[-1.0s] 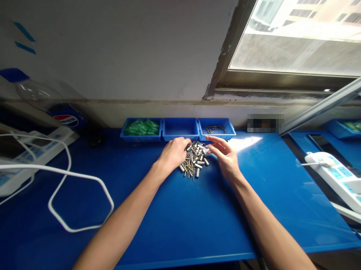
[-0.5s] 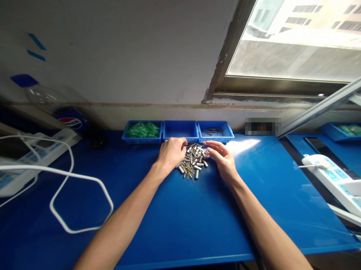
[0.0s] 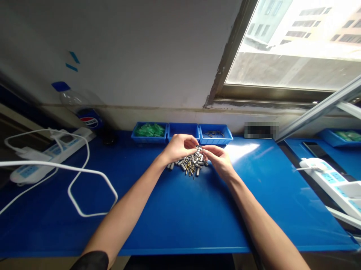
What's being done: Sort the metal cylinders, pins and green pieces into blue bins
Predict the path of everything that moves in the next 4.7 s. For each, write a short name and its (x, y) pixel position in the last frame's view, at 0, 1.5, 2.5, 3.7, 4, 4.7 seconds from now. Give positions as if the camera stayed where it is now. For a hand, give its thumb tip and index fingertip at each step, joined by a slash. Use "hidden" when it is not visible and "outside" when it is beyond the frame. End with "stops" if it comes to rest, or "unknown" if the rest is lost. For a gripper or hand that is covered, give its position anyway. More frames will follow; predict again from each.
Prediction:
left hand: (198, 150)/(200, 147) (192, 147)/(202, 143) (187, 152)/(195, 149) (196, 149)/(198, 147) (186, 154)/(192, 153) (194, 146)/(196, 147)
right hand: (203, 152)/(201, 148) (208, 147)/(207, 143) (207, 148)/(206, 143) (204, 152)/(202, 148) (210, 147)/(212, 136) (207, 148)/(205, 143)

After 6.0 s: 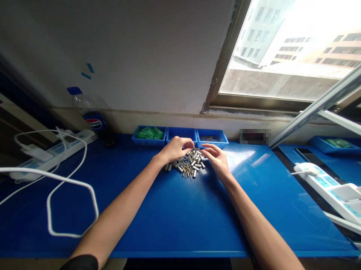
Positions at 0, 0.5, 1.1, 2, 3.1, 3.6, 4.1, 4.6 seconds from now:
left hand: (190, 150)/(194, 150) (189, 153)/(192, 153) (185, 156)/(191, 155) (196, 147)/(196, 142) (189, 153)/(195, 151) (200, 153)/(195, 150) (200, 150)/(197, 149) (196, 152)/(197, 150)

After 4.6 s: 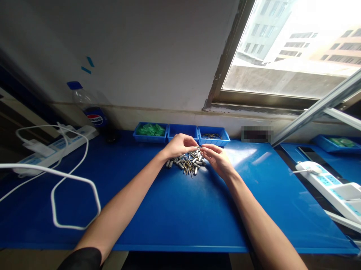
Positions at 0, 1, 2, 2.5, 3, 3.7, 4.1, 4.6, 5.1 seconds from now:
left hand: (197, 149)/(198, 147) (191, 146)/(200, 140) (181, 149)/(190, 145) (193, 146)/(199, 144) (202, 150)/(198, 148) (186, 149)/(192, 149) (187, 146)/(193, 145) (199, 145)/(199, 142) (188, 148)/(194, 147)
right hand: (203, 149)/(203, 146) (205, 147)/(204, 142) (207, 146)/(206, 142) (205, 147)/(204, 144) (201, 151)/(201, 147) (204, 148)/(204, 141) (205, 147)/(204, 142) (201, 150)/(200, 146) (205, 147)/(207, 137)

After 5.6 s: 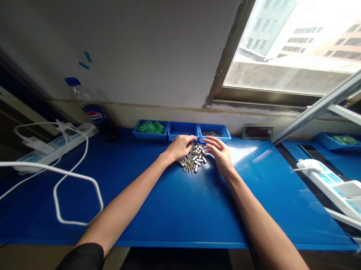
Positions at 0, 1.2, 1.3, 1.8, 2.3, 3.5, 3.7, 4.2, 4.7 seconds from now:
thin metal pin: hidden hidden hidden (189, 148) (198, 144) hidden hidden hidden hidden
left hand: (189, 145)/(198, 142) (189, 148)/(194, 146) (189, 148)/(194, 147) (188, 150)/(192, 148) (198, 147)/(199, 143) (192, 145)/(195, 143) (196, 140)/(195, 137) (193, 152)/(194, 147) (189, 147)/(194, 145)
right hand: (207, 144)/(207, 138) (205, 146)/(207, 133) (204, 146)/(206, 136) (204, 145)/(205, 137) (200, 148)/(199, 145) (205, 145)/(205, 142) (203, 146)/(202, 142) (207, 143)/(208, 138) (207, 143)/(207, 139)

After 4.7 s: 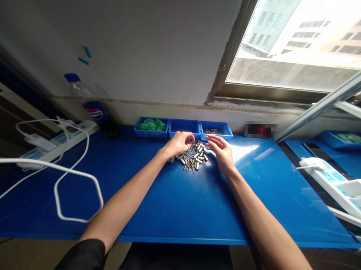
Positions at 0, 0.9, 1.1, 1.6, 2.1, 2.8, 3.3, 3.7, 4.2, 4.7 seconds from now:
thin metal pin: hidden (200, 140) (207, 133) hidden hidden hidden hidden hidden hidden hidden
thin metal pin: hidden hidden hidden hidden hidden hidden (193, 139) (200, 141) (206, 131) hidden
left hand: (190, 145)/(195, 143) (196, 143)/(198, 138) (191, 151)/(195, 145) (193, 143)/(196, 141) (202, 142)/(198, 136) (192, 151)/(195, 148) (192, 141)/(197, 137) (203, 142)/(197, 140) (198, 140)/(196, 140) (189, 148)/(195, 146)
right hand: (208, 141)/(208, 137) (207, 141)/(206, 138) (209, 141)/(210, 132) (209, 141)/(208, 137) (204, 145)/(203, 141) (208, 142)/(209, 135) (207, 142)/(206, 139) (203, 146)/(202, 142) (210, 140)/(209, 134) (208, 143)/(206, 137)

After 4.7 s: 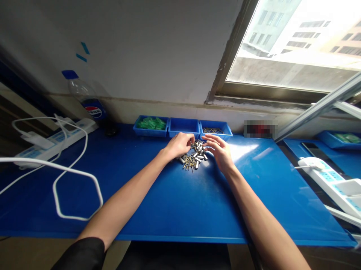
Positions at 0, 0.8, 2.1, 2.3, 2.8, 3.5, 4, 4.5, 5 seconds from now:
thin metal pin: hidden hidden hidden hidden hidden hidden (201, 138) (206, 131) hidden
left hand: (189, 147)/(194, 145) (201, 143)/(199, 142) (193, 143)/(198, 142) (196, 137)/(201, 132) (200, 140)/(201, 133) (188, 140)/(197, 135) (201, 139)/(201, 128) (192, 138)/(195, 136) (188, 145)/(194, 143)

